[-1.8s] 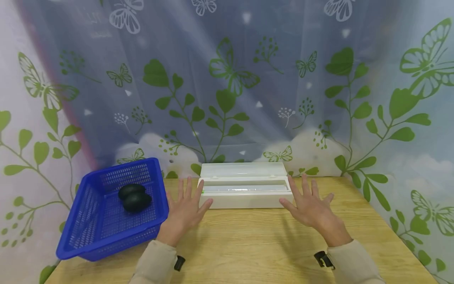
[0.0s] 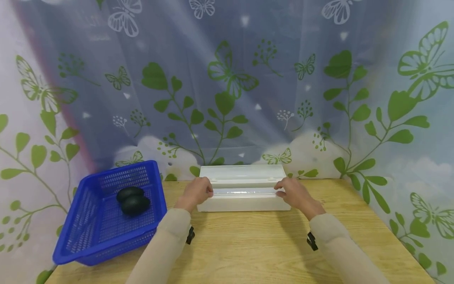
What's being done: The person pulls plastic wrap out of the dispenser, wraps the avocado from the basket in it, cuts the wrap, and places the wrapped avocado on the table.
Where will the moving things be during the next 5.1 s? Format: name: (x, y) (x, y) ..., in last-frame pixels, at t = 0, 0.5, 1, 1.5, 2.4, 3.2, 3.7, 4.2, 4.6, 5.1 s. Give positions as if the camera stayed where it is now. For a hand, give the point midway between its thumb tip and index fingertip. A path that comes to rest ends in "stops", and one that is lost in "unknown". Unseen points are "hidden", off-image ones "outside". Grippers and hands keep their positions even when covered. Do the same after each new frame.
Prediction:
clear plastic wrap: (244, 192) (244, 192) (243, 191) (243, 190) (244, 186) (244, 184) (244, 182) (245, 180) stops
left hand: (213, 192) (210, 189) (212, 183) (210, 184) (212, 180) (210, 172) (210, 168) (209, 164) (209, 162) (208, 159)
right hand: (273, 189) (272, 189) (273, 186) (274, 182) (275, 178) (277, 171) (279, 166) (281, 162) (281, 160) (282, 157)

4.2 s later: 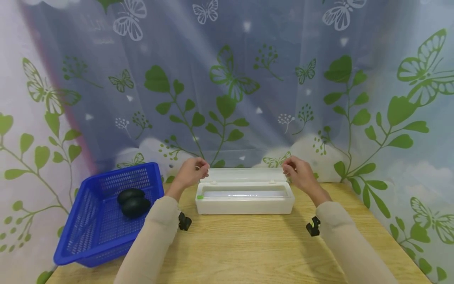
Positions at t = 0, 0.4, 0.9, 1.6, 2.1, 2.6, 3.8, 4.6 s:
clear plastic wrap: (245, 182) (245, 182) (246, 180) (245, 176) (245, 173) (246, 171) (246, 166) (249, 176)
left hand: (210, 166) (210, 164) (209, 161) (208, 156) (207, 150) (205, 144) (201, 135) (200, 157)
right hand: (281, 165) (282, 163) (283, 160) (284, 153) (286, 147) (287, 142) (295, 135) (302, 162)

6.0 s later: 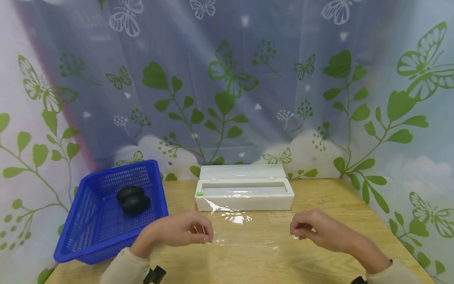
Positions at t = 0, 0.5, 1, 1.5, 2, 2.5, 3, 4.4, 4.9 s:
clear plastic wrap: (248, 222) (249, 232) (248, 236) (248, 239) (249, 241) stops
left hand: (211, 237) (206, 260) (206, 268) (204, 275) (203, 275) (208, 253) (208, 245) (206, 242) (201, 227)
right hand: (289, 231) (292, 254) (294, 266) (296, 276) (295, 275) (288, 235) (289, 196) (285, 185) (283, 185)

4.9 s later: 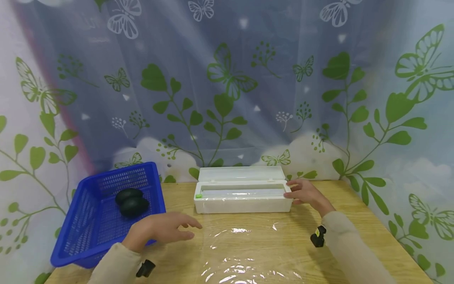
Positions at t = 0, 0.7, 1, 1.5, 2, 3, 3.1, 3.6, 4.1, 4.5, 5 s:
dark green avocado: (133, 207) (133, 207) (133, 207) (133, 207) (133, 207) (136, 206) (137, 205) (138, 203) (139, 196) (143, 194) (161, 196)
left hand: (200, 229) (175, 203) (165, 197) (150, 193) (142, 194) (140, 197) (141, 198) (141, 197) (142, 189) (144, 187) (160, 190)

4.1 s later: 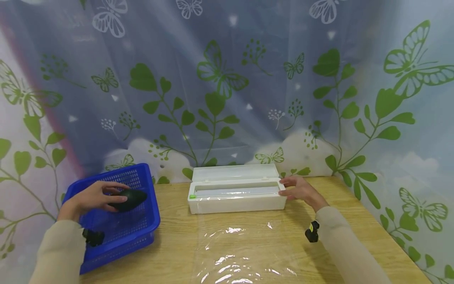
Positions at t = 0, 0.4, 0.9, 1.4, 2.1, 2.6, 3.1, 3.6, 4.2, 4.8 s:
dark green avocado: (130, 199) (134, 197) (151, 198) (167, 204) (187, 207) (200, 210) (211, 214) (222, 223) (235, 231) (240, 239)
left hand: (134, 192) (136, 189) (152, 192) (168, 197) (187, 201) (200, 204) (210, 207) (221, 215) (234, 223) (238, 232)

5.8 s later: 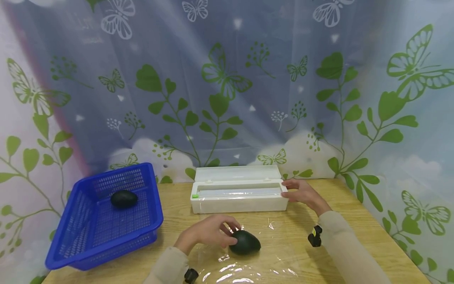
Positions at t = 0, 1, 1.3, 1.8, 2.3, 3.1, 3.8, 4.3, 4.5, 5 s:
clear plastic wrap: (245, 245) (245, 245) (245, 245) (245, 245) (243, 245) (243, 242) (244, 235) stops
left hand: (239, 232) (226, 233) (219, 243) (212, 257) (211, 256) (208, 261) (211, 239) (210, 230) (211, 226) (214, 224)
right hand: (279, 187) (282, 188) (278, 212) (282, 258) (287, 275) (284, 252) (281, 232) (277, 227) (278, 226) (275, 223)

